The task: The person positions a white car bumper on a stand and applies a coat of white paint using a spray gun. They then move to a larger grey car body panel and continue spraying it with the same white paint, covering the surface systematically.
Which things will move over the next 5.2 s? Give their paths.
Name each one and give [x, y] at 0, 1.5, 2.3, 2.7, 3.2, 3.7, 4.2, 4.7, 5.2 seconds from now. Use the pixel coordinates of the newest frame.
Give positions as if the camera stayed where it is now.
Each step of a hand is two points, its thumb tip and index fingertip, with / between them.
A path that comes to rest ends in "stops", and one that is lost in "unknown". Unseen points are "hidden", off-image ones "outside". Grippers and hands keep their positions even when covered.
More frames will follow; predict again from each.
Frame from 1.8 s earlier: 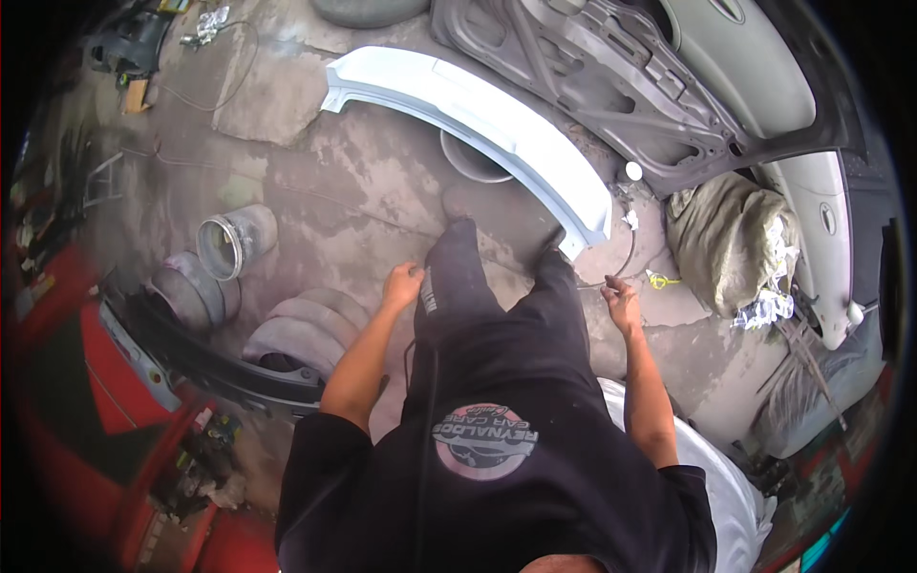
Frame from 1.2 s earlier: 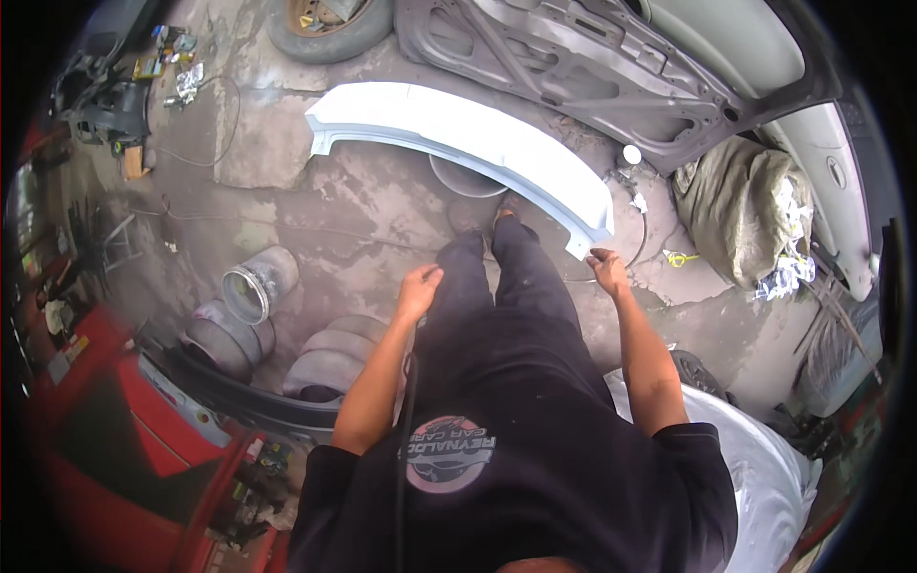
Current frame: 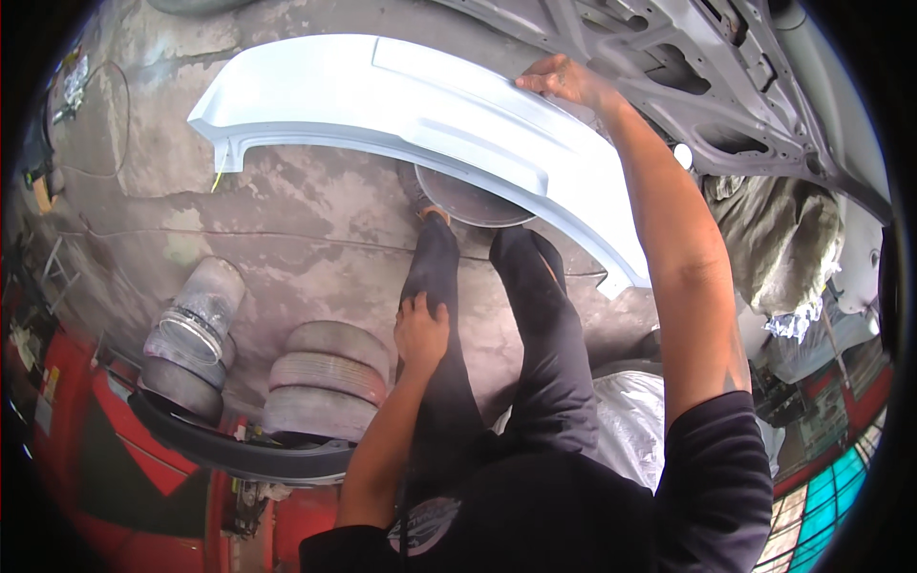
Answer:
white car bumper (spoiler-shaped panel): [451, 115] [450, 111] [452, 115] [449, 123] [442, 131] [434, 134] [429, 140] [436, 131] [452, 89]
right hand: [516, 81]/[527, 81] [461, 75]/[490, 75] [513, 112]/[489, 80] [510, 128]/[491, 92] [514, 145]/[502, 110] [514, 150]/[506, 104] [512, 163]/[499, 120] [549, 182]/[538, 136] [560, 157]/[561, 114]

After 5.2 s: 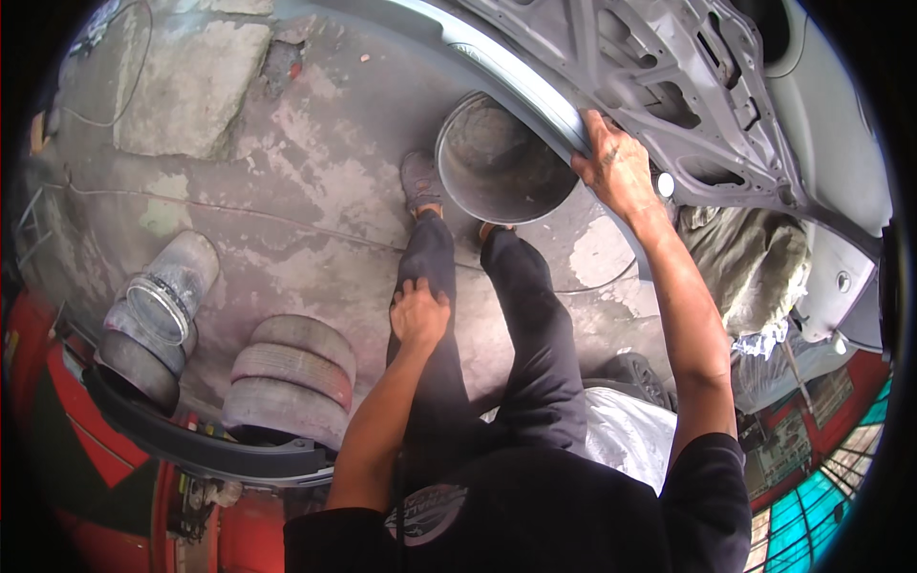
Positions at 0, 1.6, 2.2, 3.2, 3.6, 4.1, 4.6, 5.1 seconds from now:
white car bumper (spoiler-shaped panel): [513, 79] [495, 114] [476, 125] [484, 159] stops
left hand: [440, 294]/[424, 286] [531, 218]/[512, 196] [503, 198]/[505, 191] [468, 209]/[462, 192] [463, 201]/[462, 198] [458, 203]/[462, 198] [460, 205]/[461, 195] [461, 210]/[450, 194]
right hand: [581, 158]/[588, 122] [549, 188]/[560, 150] [526, 212]/[534, 177] [523, 288]/[531, 260] [504, 272]/[525, 228] [470, 251]/[478, 202] [469, 260]/[493, 216] [499, 292]/[526, 250]

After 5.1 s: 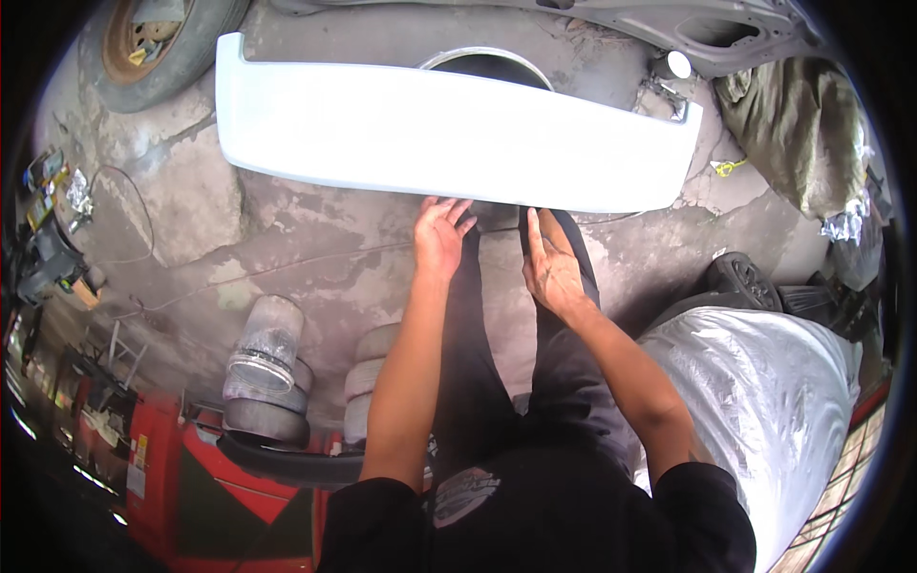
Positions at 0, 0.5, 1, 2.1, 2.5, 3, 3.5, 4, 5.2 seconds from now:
white car bumper (spoiler-shaped panel): [461, 136] [452, 136] [444, 133] [431, 137] [474, 131] stops
spray gun with white-lidded cup: [661, 83] [661, 83] [661, 83] [661, 83] [661, 83] [661, 83] [652, 79] [774, 202] [647, 417]
left hand: [445, 206]/[440, 187] [449, 202]/[444, 183] [446, 201]/[444, 190] [454, 201]/[446, 185] [472, 236]/[469, 223] [685, 313]/[690, 281] [710, 306]/[715, 282] [745, 270]/[741, 226] [652, 473]/[645, 512]
right hand: [528, 263]/[537, 211] [539, 254]/[548, 201] [440, 144]/[446, 86] [518, 190]/[509, 135] [592, 218]/[570, 210] [716, 152]/[718, 134] [659, 99]/[659, 89] [754, 224]/[759, 214] [628, 402]/[630, 391]

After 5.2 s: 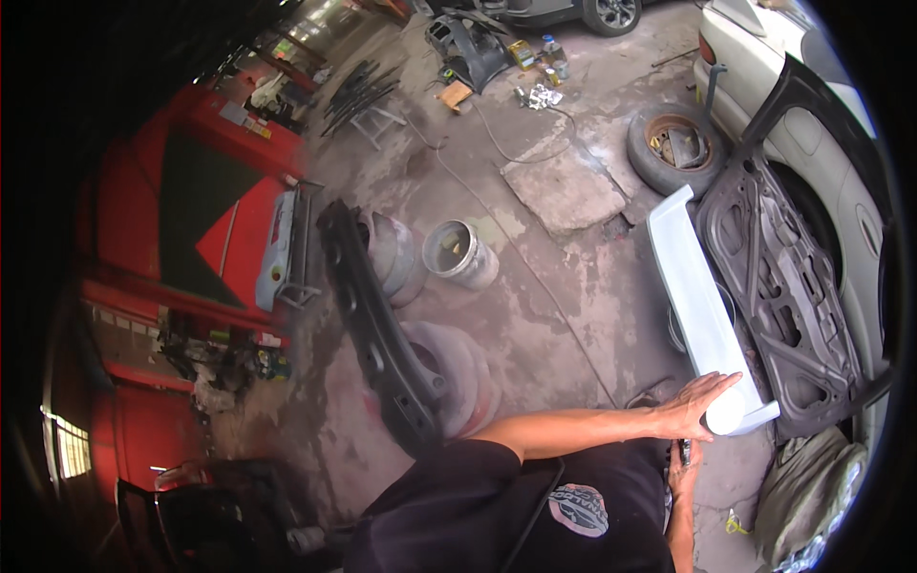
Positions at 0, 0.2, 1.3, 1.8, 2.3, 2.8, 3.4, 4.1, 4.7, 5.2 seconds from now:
spray gun with white-lidded cup: [699, 430] [704, 409] [739, 386] [739, 378] [771, 424] [730, 367] [738, 377] [717, 324] [702, 260] [755, 307]
left hand: [704, 437]/[734, 373] [672, 412]/[701, 365] [564, 308]/[574, 298] [573, 321]/[581, 311] [574, 327]/[581, 316] [577, 327]/[584, 315] [560, 304]/[571, 295] [546, 284]/[563, 274] [548, 285]/[564, 277] [547, 292]/[560, 284]
right hand: [676, 442]/[678, 441] [688, 423]/[686, 426] [722, 387]/[719, 398] [724, 381]/[721, 392] [754, 419]/[751, 429] [719, 373]/[716, 381] [721, 374]/[717, 386] [698, 322]/[697, 337] [690, 259]/[690, 271] [737, 310]/[732, 325]

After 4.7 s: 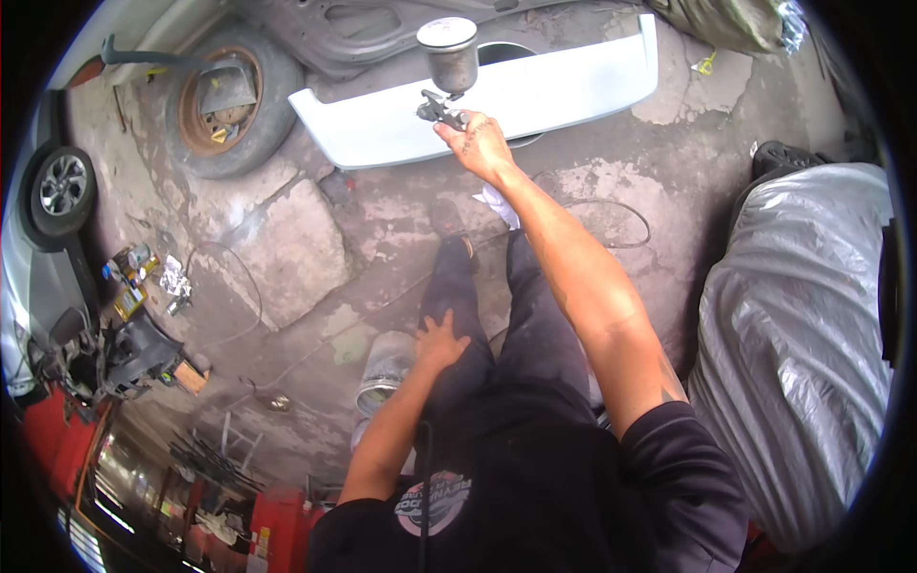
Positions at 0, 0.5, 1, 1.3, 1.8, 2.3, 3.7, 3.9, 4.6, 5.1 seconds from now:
spray gun with white-lidded cup: [443, 100] [556, 26] [360, 123] [556, 112] [696, 116] [524, 157] [690, 146] [696, 150] [680, 151] [563, 185]
left hand: [467, 341]/[446, 309] [475, 340]/[455, 312] [468, 339]/[449, 311] [466, 336]/[449, 308] [472, 339]/[458, 310] [479, 337]/[463, 308] [473, 341]/[461, 315] [475, 341]/[464, 315] [466, 357]/[451, 331] [428, 354]/[417, 325]
right hand: [443, 126]/[459, 125] [533, 51]/[551, 65] [366, 151]/[377, 145] [550, 139]/[559, 138] [675, 123]/[679, 131] [535, 183]/[540, 173] [677, 157]/[677, 161] [679, 158]/[678, 163] [667, 165]/[668, 167] [553, 209]/[560, 207]

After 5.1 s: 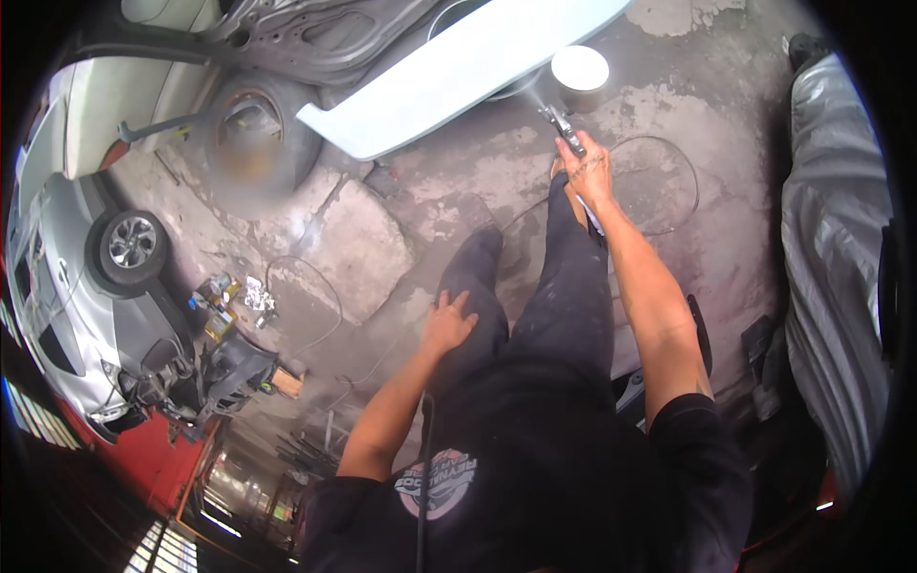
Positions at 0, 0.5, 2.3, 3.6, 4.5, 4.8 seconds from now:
spray gun with white-lidded cup: [563, 113] [369, 199] [574, 30] [300, 129] [611, 32] [445, 135]
right hand: [560, 140]/[571, 138] [387, 220]/[396, 209] [558, 56]/[577, 60] [311, 153]/[325, 136] [587, 51]/[604, 60] [453, 167]/[465, 159]

